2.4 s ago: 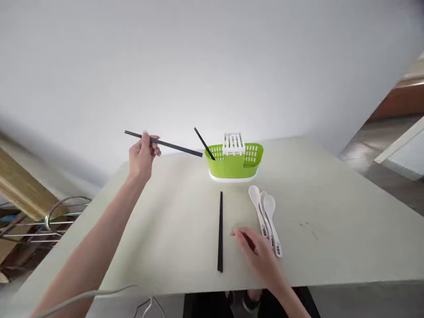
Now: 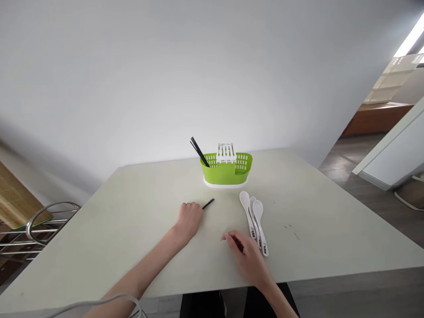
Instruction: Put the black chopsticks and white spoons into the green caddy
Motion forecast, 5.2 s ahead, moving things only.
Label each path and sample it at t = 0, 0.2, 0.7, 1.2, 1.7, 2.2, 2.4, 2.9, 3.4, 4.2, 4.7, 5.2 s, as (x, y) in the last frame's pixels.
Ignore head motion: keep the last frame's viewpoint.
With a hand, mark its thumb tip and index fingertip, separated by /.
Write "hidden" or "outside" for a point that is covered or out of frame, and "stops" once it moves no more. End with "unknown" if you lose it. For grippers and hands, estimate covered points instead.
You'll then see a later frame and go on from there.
pair of black chopsticks: (201, 210) (195, 205) (206, 202) (213, 201) (210, 203) (207, 205) (205, 206) (202, 197) (174, 145) (198, 152) (201, 154) hidden
left hand: (193, 217)/(198, 218) (188, 210)/(192, 213) (205, 191)/(206, 195) (210, 195)/(212, 198) (207, 198)/(208, 200) (201, 196)/(204, 199) (193, 190)/(196, 194) (188, 178)/(190, 185) (159, 132)/(160, 140) (193, 144)/(192, 149) (198, 148)/(196, 153) (193, 151)/(193, 160)
right hand: (227, 235)/(223, 243) (227, 235)/(222, 243) (231, 233)/(222, 237) (232, 231)/(224, 242) (230, 235)/(224, 246) (230, 236)/(228, 251) (229, 235)/(228, 252) (228, 235)/(232, 255) (225, 237)/(229, 255) stops

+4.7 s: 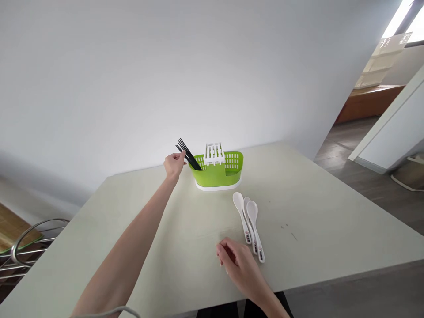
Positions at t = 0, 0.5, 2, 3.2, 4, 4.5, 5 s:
white spoon: (255, 230) (255, 230) (259, 231) (191, 147) (189, 158) (189, 163) (187, 163)
left hand: (186, 152)/(185, 157) (180, 156)/(183, 164) (180, 194)/(184, 202) stops
right hand: (217, 245)/(222, 263) (218, 245)/(223, 263) (254, 206)/(254, 209) (189, 131)/(187, 133) (193, 163)/(188, 163) (190, 166)/(189, 163) (191, 171)/(189, 169)

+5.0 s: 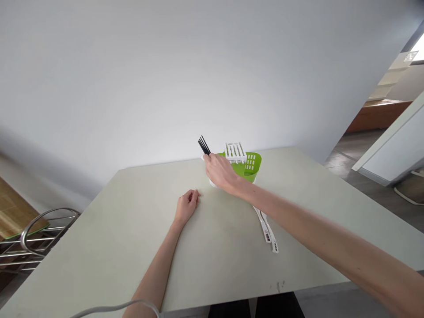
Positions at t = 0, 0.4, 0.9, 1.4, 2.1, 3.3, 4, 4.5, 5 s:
white spoon: (269, 228) (269, 228) (269, 228) (272, 223) (265, 212) (208, 159) stops
right hand: (211, 166)/(208, 165) (237, 205)/(232, 207) (264, 198)/(262, 194) (262, 202)/(262, 206) (265, 189)/(263, 193) (213, 156)/(212, 158) (208, 163)/(206, 160) (220, 186)/(217, 187) (260, 194)/(264, 197)

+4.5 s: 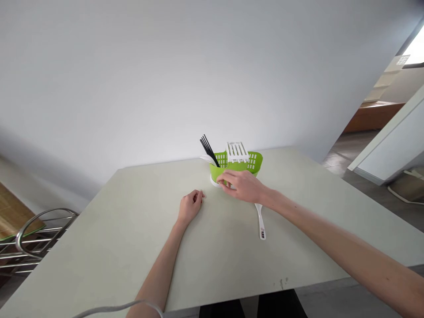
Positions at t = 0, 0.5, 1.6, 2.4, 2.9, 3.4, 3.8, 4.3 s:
white spoon: (260, 216) (260, 216) (231, 183) (223, 151) (221, 158) (215, 164) stops
right hand: (222, 184)/(219, 185) (261, 192)/(265, 195) (239, 163)/(235, 165) (230, 137)/(225, 137) (222, 154)/(220, 155) (219, 164)/(218, 165) (220, 169)/(219, 164) (250, 176)/(254, 167)

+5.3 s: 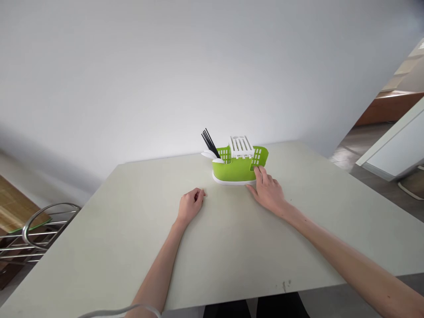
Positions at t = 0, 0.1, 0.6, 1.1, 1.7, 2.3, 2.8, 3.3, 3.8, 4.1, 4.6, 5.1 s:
green utensil caddy: (240, 164) (241, 165) (249, 163) (275, 157) (285, 156) stops
right hand: (249, 183)/(253, 167) (250, 183)/(254, 167) (260, 179)/(267, 165) (283, 172)/(294, 160) (291, 171)/(307, 158) (252, 195)/(252, 179) (246, 196)/(241, 186) stops

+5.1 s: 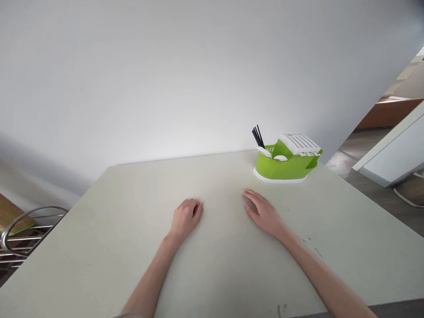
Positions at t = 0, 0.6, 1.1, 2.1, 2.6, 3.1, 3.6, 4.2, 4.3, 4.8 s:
bundle of black chopsticks: (260, 139) (260, 139) (260, 139) (260, 139) (260, 139) (260, 139) (260, 139) (260, 139) (203, 173) (203, 166)
green utensil caddy: (288, 162) (288, 162) (287, 161) (282, 163) (260, 169) (229, 185) stops
left hand: (201, 204)/(200, 212) (201, 203)/(199, 213) (201, 203)/(199, 212) (202, 204)/(200, 212) (203, 203)/(201, 212) (198, 199)/(200, 205) (188, 191)/(194, 201) (184, 153)/(192, 161) (191, 150)/(196, 157) (188, 133)/(191, 143)
right hand: (247, 204)/(242, 195) (270, 193)/(276, 178) (291, 176)/(301, 163) (287, 185)/(296, 168) (268, 192)/(272, 175) (243, 211)/(242, 188) (264, 220)/(258, 208) (265, 218)/(260, 220) stops

